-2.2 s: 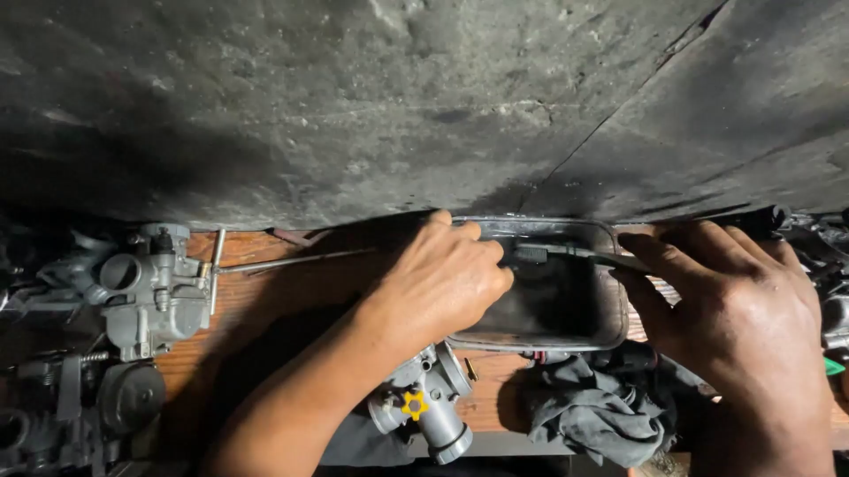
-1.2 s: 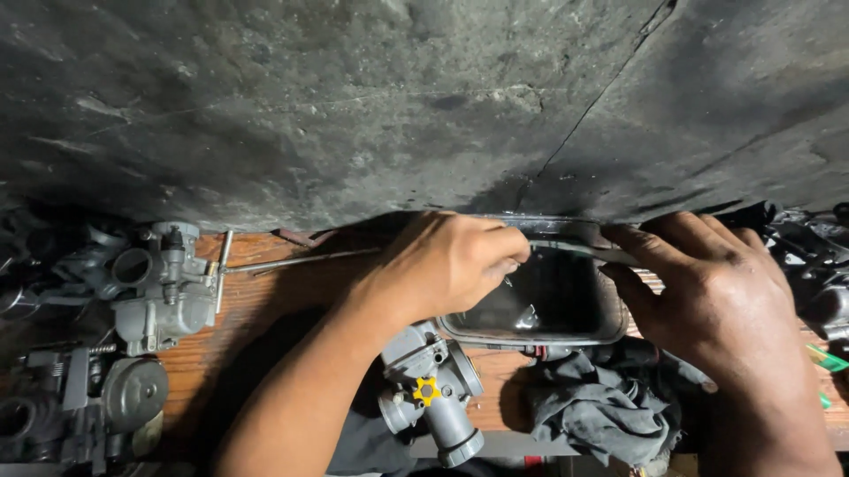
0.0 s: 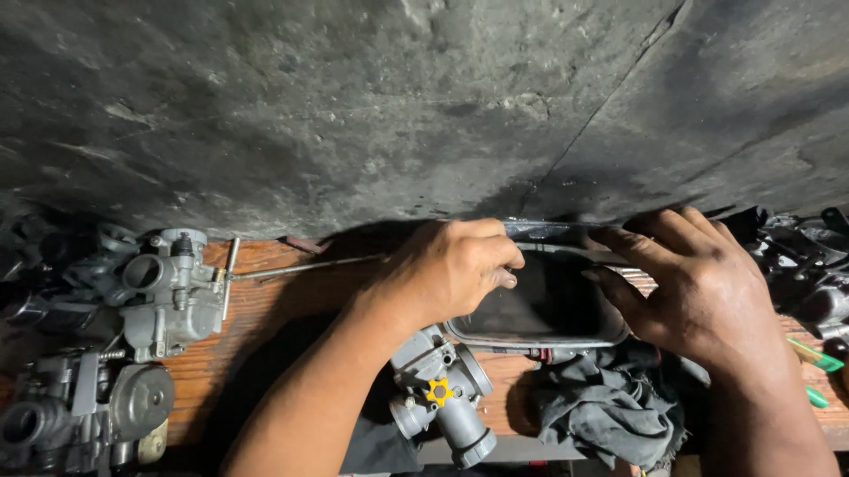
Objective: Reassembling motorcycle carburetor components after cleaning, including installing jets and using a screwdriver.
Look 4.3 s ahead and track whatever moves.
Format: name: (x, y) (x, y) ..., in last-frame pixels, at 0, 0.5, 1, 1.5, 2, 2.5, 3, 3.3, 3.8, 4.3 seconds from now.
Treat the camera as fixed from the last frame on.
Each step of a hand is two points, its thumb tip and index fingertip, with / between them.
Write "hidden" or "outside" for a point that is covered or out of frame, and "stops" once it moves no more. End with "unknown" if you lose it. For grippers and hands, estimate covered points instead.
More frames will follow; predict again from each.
crumpled gray rag: (610, 415) (610, 415) (610, 415) (613, 389) (587, 402) (591, 406) (584, 403) (581, 403) (572, 406) (566, 404)
left hand: (510, 278)/(512, 272) (518, 277)/(532, 269) (517, 275)/(528, 264) (557, 339)/(565, 321) (578, 326)/(586, 332) (583, 353)/(601, 329) (577, 356)/(591, 321) (592, 339)/(588, 321) (574, 325)/(578, 315) (572, 322)/(561, 319)
right hand: (597, 269)/(595, 233) (603, 265)/(591, 230) (584, 394)/(566, 355) (641, 345)/(640, 342) (585, 351)/(610, 325) (590, 347)/(612, 323) (598, 341)/(593, 306) (599, 336)/(588, 279) (603, 328)/(589, 246) (584, 313)/(594, 240)

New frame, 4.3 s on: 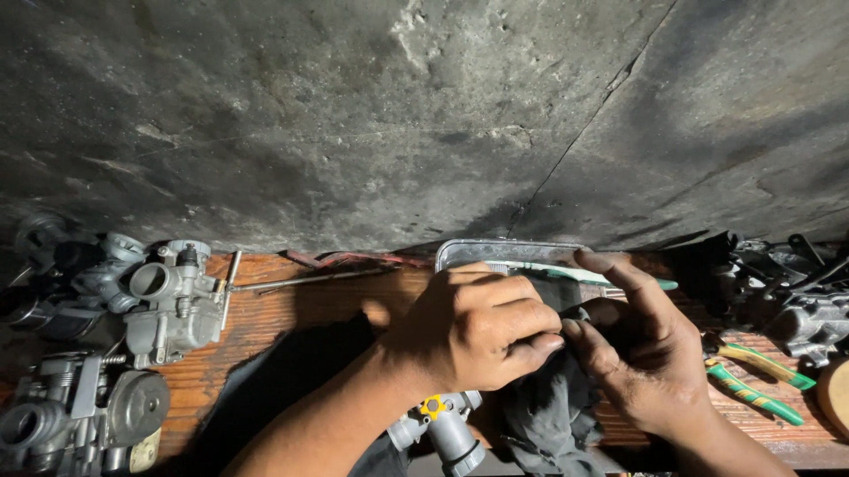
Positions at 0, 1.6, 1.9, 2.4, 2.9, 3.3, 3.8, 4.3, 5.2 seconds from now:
crumpled gray rag: (552, 408) (665, 384) (661, 383) (686, 377) stops
right hand: (570, 325)/(579, 258) (724, 357)/(720, 317) (685, 378)/(685, 326) (553, 436)/(543, 412) (487, 404)/(485, 377) (518, 416)/(514, 405) (581, 356)/(591, 349) (580, 352)/(587, 348) (577, 347)/(574, 341)

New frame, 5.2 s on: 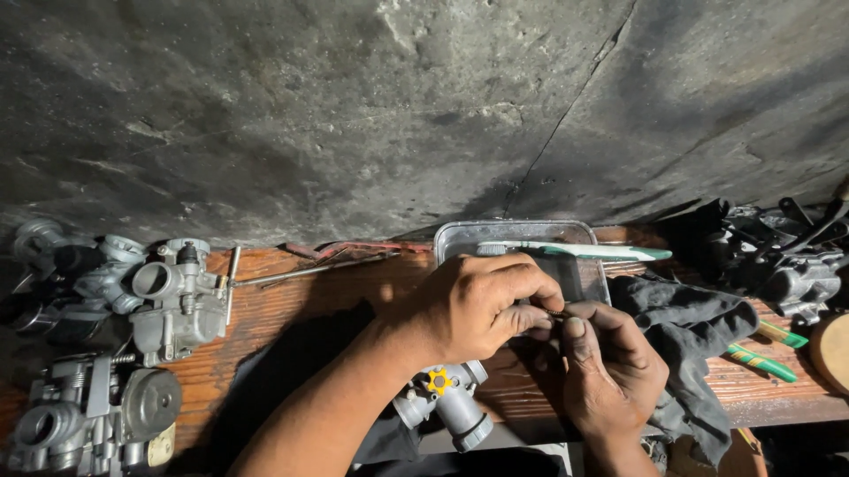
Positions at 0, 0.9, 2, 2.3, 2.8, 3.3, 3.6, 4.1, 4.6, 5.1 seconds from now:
small brass needle screw: (560, 317) (560, 321) (499, 357) (495, 356) (469, 359) (494, 375) (478, 372) (481, 376) hidden hidden
left hand: (545, 311)/(551, 305) (558, 312)/(556, 307) (519, 327)/(524, 287) (444, 435)/(475, 292) (486, 463)/(399, 344) (462, 436)/(418, 368) (438, 457)/(440, 369) (447, 470)/(460, 362) (469, 473)/(472, 377) (480, 474)/(449, 373)
right hand: (574, 320)/(571, 315) (568, 324)/(568, 313) (504, 363)/(512, 354) (506, 362)/(511, 355) (480, 367)/(472, 348) (499, 379)/(504, 371) (499, 383)/(495, 364) (490, 385)/(490, 373) (494, 388)/(484, 377) (492, 386)/(494, 377)

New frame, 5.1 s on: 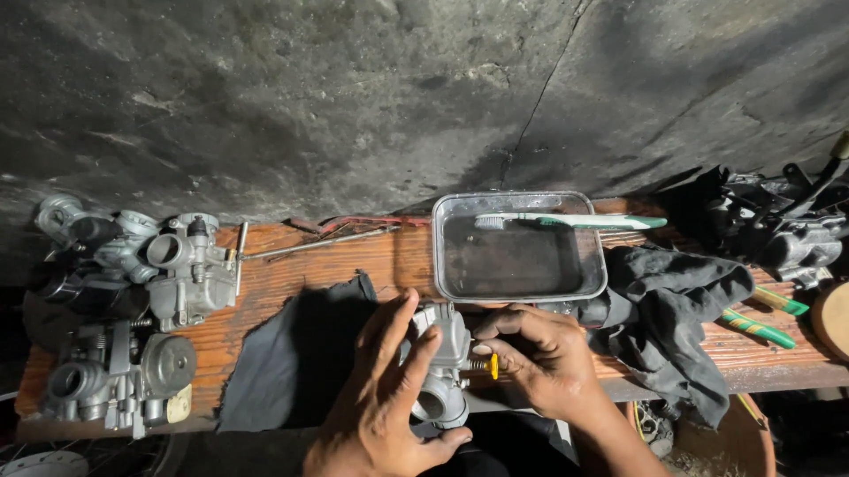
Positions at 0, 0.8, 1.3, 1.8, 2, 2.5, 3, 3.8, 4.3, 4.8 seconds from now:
carburetor with yellow knob: (439, 360) (404, 352) (384, 340) (379, 342) (378, 336) stops
gray and red screwdriver handle: (590, 311) (590, 311) (590, 311) (570, 312) (567, 312) (569, 340) (607, 364) (599, 333) (601, 340) (605, 346)
metal screwdriver shaft: (491, 310) (491, 310) (491, 310) (476, 309) (478, 309) (471, 332) (523, 388) (524, 383) (527, 396) (533, 404)
left hand: (471, 431)/(435, 330) (426, 424)/(372, 313) (385, 409)/(352, 300) (376, 416)/(338, 322) (376, 434)/(370, 424) (519, 398)/(524, 378) (510, 377)/(520, 357) (525, 356)/(525, 342) (526, 361)/(526, 344) (528, 362)/(527, 346)
right hand: (480, 347)/(484, 339) (535, 357)/(525, 334) (572, 332)/(591, 312) (572, 336)/(600, 291) (570, 337)/(596, 291) (587, 361)/(598, 314) (638, 373)/(634, 327) (622, 318)/(628, 273) (620, 315)/(623, 275) (620, 317)/(623, 279)

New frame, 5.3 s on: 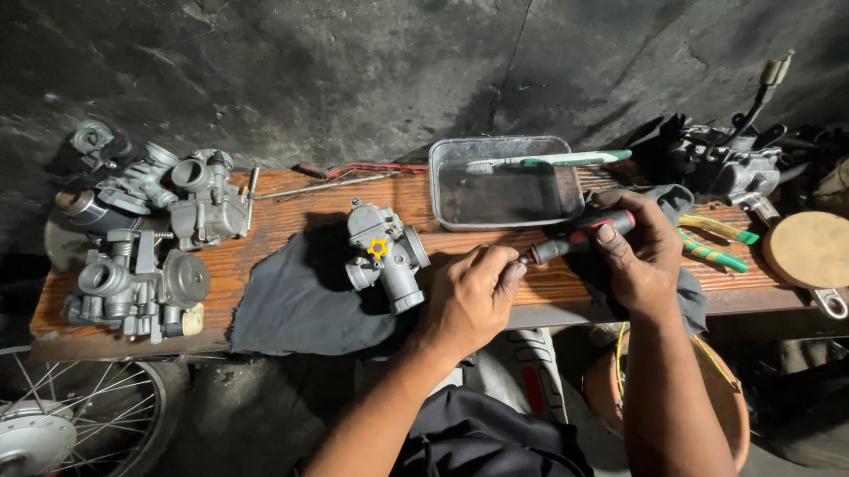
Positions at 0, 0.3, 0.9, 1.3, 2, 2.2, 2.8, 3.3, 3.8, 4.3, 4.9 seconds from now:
gray and red screwdriver handle: (582, 237) (581, 237) (625, 221) (624, 226) (597, 234) (608, 233) (607, 239) (608, 241) (627, 233) (635, 222) (632, 220)
metal screwdriver shaft: (519, 261) (519, 261) (531, 251) (498, 256) (486, 266) (500, 267) (509, 273) (516, 276) (541, 261) (540, 237) (538, 230)
left hand: (517, 267)/(515, 261) (519, 267)/(514, 263) (512, 264)/(514, 260) (500, 263)/(501, 249) (482, 269)/(472, 267) (494, 275)/(483, 269) (524, 277)/(516, 265) (527, 279)/(517, 269) (526, 292)/(497, 245) (385, 272)/(336, 189) (393, 269)/(344, 193)
right hand: (603, 228)/(604, 200) (604, 226)/(606, 199) (665, 207)/(658, 194) (671, 219)/(658, 205) (634, 240)/(629, 212) (641, 244)/(638, 211) (639, 244)/(632, 214) (634, 243)/(629, 219) (663, 229)/(650, 211) (673, 218)/(661, 200) (667, 216)/(660, 202)

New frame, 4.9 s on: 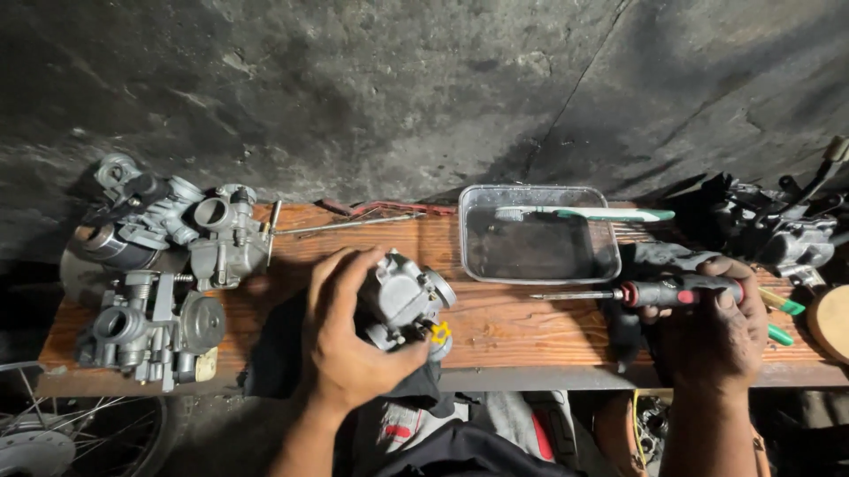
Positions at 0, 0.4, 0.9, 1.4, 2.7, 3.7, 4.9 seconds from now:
carburetor with yellow knob: (409, 307) (430, 312) (452, 313) (477, 314) (468, 311) (462, 317) (458, 314)
gray and red screwdriver handle: (679, 293) (652, 306) (655, 301) (666, 303) (665, 311) (666, 319) (665, 321)
metal screwdriver shaft: (576, 295) (536, 320) (539, 312) (549, 304) (541, 313) stops
left hand: (423, 333)/(379, 255) (461, 326)/(424, 295) (479, 330)/(444, 295) (512, 331)/(477, 300) (494, 333)/(459, 291) (494, 343)/(436, 291) (496, 341)/(436, 301)
right hand: (721, 297)/(708, 274) (696, 307)/(696, 280) (706, 300)/(694, 277) (716, 310)/(708, 282) (705, 316)/(707, 295) (706, 330)/(712, 311) (715, 338)/(707, 311)

